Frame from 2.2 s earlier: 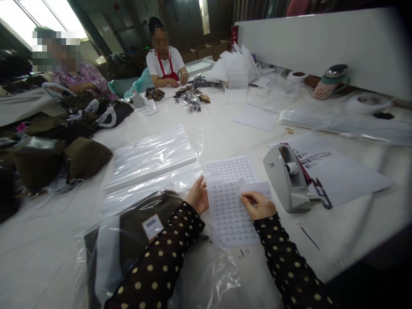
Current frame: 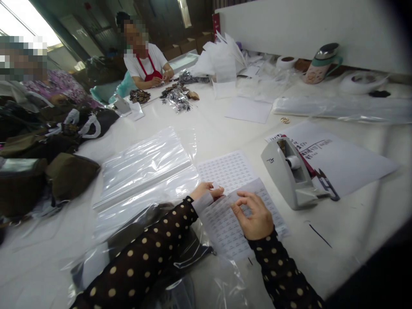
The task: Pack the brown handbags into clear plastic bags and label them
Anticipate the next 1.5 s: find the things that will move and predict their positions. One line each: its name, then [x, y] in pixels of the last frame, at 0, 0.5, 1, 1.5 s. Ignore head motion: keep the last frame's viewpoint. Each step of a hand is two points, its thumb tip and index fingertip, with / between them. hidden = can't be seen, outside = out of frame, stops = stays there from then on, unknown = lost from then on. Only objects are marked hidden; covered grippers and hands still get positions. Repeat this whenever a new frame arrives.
sheet of small printed labels: [236, 221] [191, 222] stops
small white label sticker: [232, 205] [193, 230] [60, 292] [97, 268]
left hand: [226, 188]/[222, 191] [125, 290]/[130, 277] outside/[83, 297] outside/[77, 304]
right hand: [235, 204]/[236, 207] [190, 233]/[198, 232] [58, 292]/[75, 287] [100, 266]/[104, 267]

